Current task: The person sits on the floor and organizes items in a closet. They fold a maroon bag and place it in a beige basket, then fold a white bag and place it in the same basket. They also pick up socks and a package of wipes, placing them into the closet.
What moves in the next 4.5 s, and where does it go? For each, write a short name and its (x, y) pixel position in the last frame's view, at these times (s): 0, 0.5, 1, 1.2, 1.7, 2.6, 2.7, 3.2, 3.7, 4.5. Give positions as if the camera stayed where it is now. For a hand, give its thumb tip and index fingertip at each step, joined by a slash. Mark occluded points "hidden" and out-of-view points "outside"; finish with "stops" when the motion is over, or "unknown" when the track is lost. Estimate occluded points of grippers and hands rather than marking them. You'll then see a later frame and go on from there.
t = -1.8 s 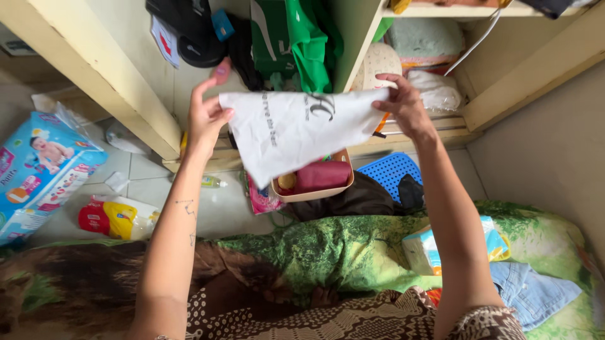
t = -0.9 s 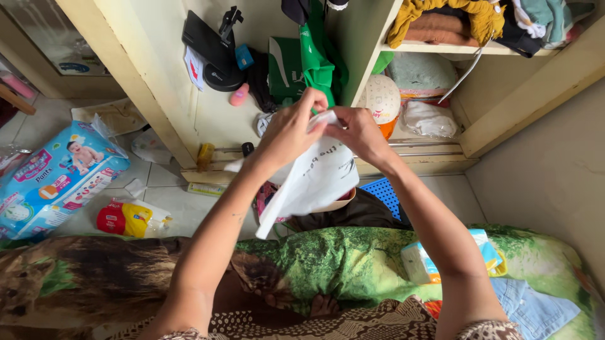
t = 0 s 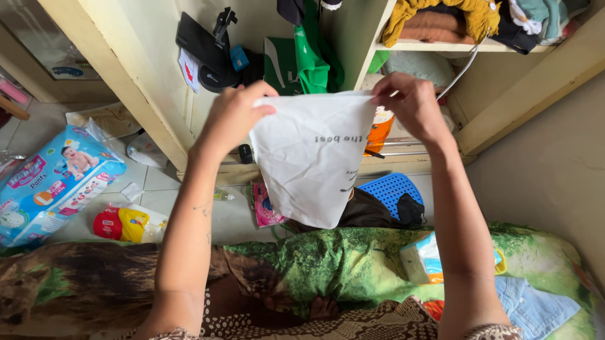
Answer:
white printed fabric bag: (312, 151) (305, 153) (320, 135) (335, 135) (315, 135) (292, 137) (293, 134) (303, 120) (322, 140) (302, 123)
left hand: (274, 110)/(271, 96) (290, 109)/(291, 83) (293, 136)/(289, 119) (293, 137)/(292, 126) (281, 139)/(296, 114) (249, 111)/(250, 95) (250, 110)/(249, 91) (250, 95)/(245, 89) (276, 133)/(272, 109) (281, 118)/(274, 109)
right hand: (376, 101)/(376, 96) (326, 114)/(326, 83) (360, 78)/(362, 76) (392, 66)/(395, 68) (376, 99)/(393, 84) (338, 118)/(335, 102) (339, 122)/(338, 101) (359, 95)/(362, 77) (374, 74)/(373, 71) (356, 114)/(357, 91)

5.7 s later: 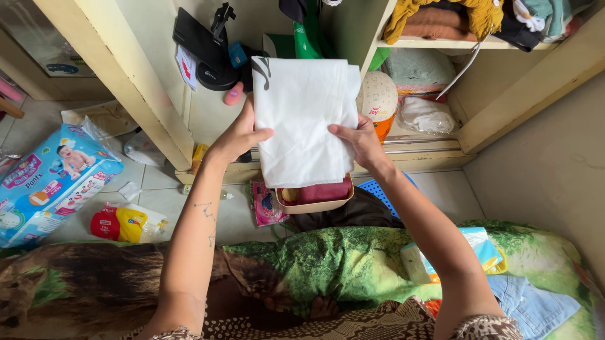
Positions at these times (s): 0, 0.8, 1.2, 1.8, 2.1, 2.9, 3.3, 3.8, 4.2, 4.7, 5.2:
white printed fabric bag: (304, 121) (307, 143) (314, 161) (320, 146) (327, 147) (315, 167) (310, 192) (310, 189) (318, 192) (328, 195) (329, 195)
left hand: (270, 131)/(267, 90) (280, 137)/(276, 109) (300, 145)/(303, 122) (309, 153)/(298, 126) (313, 150)/(303, 128) (316, 218)/(323, 205) (318, 218)/(325, 206) (319, 218)/(325, 208) (317, 212)/(324, 193) (319, 219)/(314, 199) (326, 219)/(322, 186)
right hand: (331, 128)/(330, 117) (346, 141)/(345, 142) (327, 160)/(325, 127) (321, 148)/(321, 141) (329, 145)/(328, 138) (331, 179)/(316, 162) (328, 209)/(316, 204) (320, 199)/(315, 194) (324, 208)/(321, 207) (324, 195)/(330, 198) (328, 199)/(331, 199)

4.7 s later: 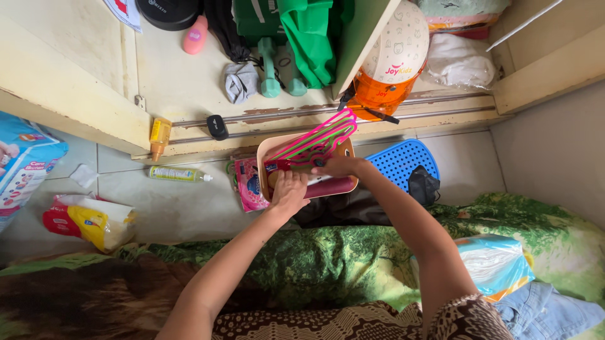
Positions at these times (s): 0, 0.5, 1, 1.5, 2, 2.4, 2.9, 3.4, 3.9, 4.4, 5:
white printed fabric bag: (319, 178) (318, 176) outside stops
beige plastic basket: (306, 165) (306, 165) (306, 168) (285, 173) (217, 120) (192, 73) (221, 20) outside outside outside outside
left hand: (308, 201)/(301, 179) (315, 205)/(310, 163) (266, 163)/(249, 150) (245, 196)/(250, 185) (188, 182)/(194, 160) (205, 132)/(205, 128) (198, 104)/(180, 95) (140, 105)/(122, 81) (178, 118)/(174, 98) (184, 132)/(176, 107) (183, 127)/(176, 112)
right hand: (313, 170)/(321, 167) (317, 172)/(321, 170) (353, 159)/(355, 155) (332, 156)/(324, 151) (286, 100)/(282, 66) (228, 127)/(240, 107) (258, 46)/(247, 61) outside outside outside (178, 15)/outside

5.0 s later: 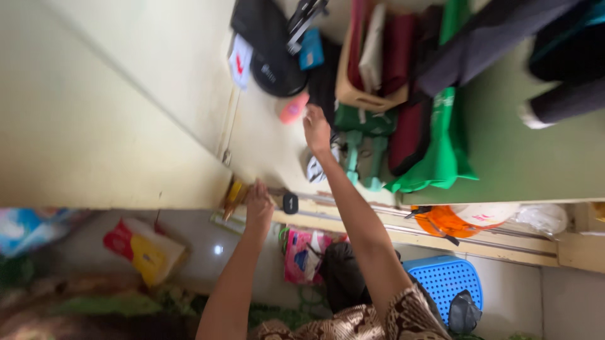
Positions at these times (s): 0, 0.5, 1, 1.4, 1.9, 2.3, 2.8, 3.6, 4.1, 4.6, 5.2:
small pink bottle: (293, 109) (297, 115) (322, 94) (354, 83) stops
small amber bottle: (233, 197) (233, 197) (233, 197) (233, 197) (233, 197) (233, 197) (226, 199) (375, 98) (392, 94) stops
small black case: (290, 203) (290, 203) (290, 203) (290, 203) (290, 203) (290, 203) (290, 203) (290, 203) (285, 203) (333, 142) (379, 100)
right hand: (306, 114)/(310, 99) (296, 125)/(286, 107) (323, 107)/(327, 97) (357, 80)/(362, 70) (328, 96)/(329, 88) (237, 195)/(225, 191) (239, 198)/(237, 191) (364, 94)/(374, 78) (275, 208)/(285, 190) (334, 147)/(337, 134) (372, 81)/(368, 76)

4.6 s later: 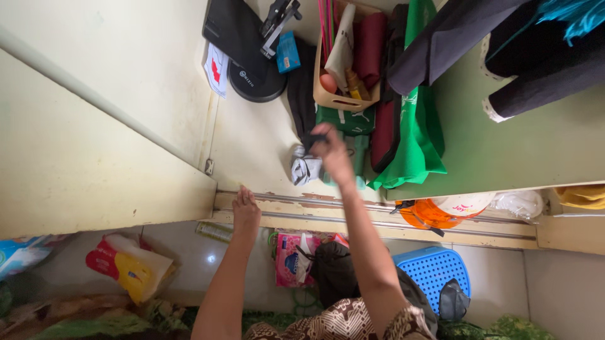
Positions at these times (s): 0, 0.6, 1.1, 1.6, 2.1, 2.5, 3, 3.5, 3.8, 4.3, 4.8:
small black case: (315, 142) (355, 96) (354, 105) (363, 110) (335, 109) (364, 73) (343, 87) (348, 88) stops
light gray socks: (305, 168) (305, 168) (305, 168) (305, 168) (305, 168) (305, 168) (305, 168) (305, 168) (305, 168) (294, 163) (296, 182)
right hand: (315, 147)/(317, 133) (346, 78)/(343, 73) (340, 92)/(339, 94) (357, 93)/(366, 90) (340, 72)/(337, 88) (358, 79)/(368, 59) (349, 92)/(337, 74) (344, 101)/(339, 87) (315, 161)/(308, 151) (299, 162)/(302, 144) (310, 179)/(310, 169)

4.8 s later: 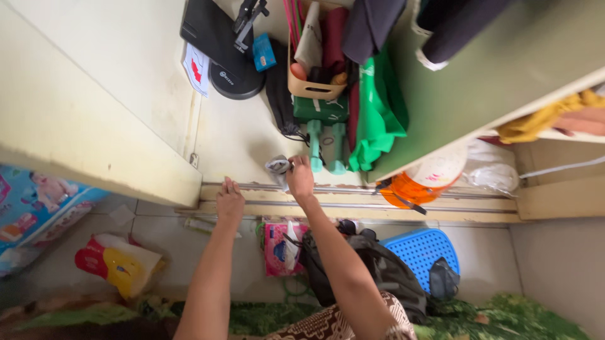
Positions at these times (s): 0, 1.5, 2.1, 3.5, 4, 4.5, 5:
light gray socks: (279, 171) (306, 337) outside outside outside outside outside
left hand: (236, 197)/(234, 178) (293, 304)/(286, 288) (294, 305)/(294, 294) outside outside outside outside
right hand: (289, 165)/(289, 155) (322, 327)/(314, 296) outside/(328, 339) outside outside outside outside

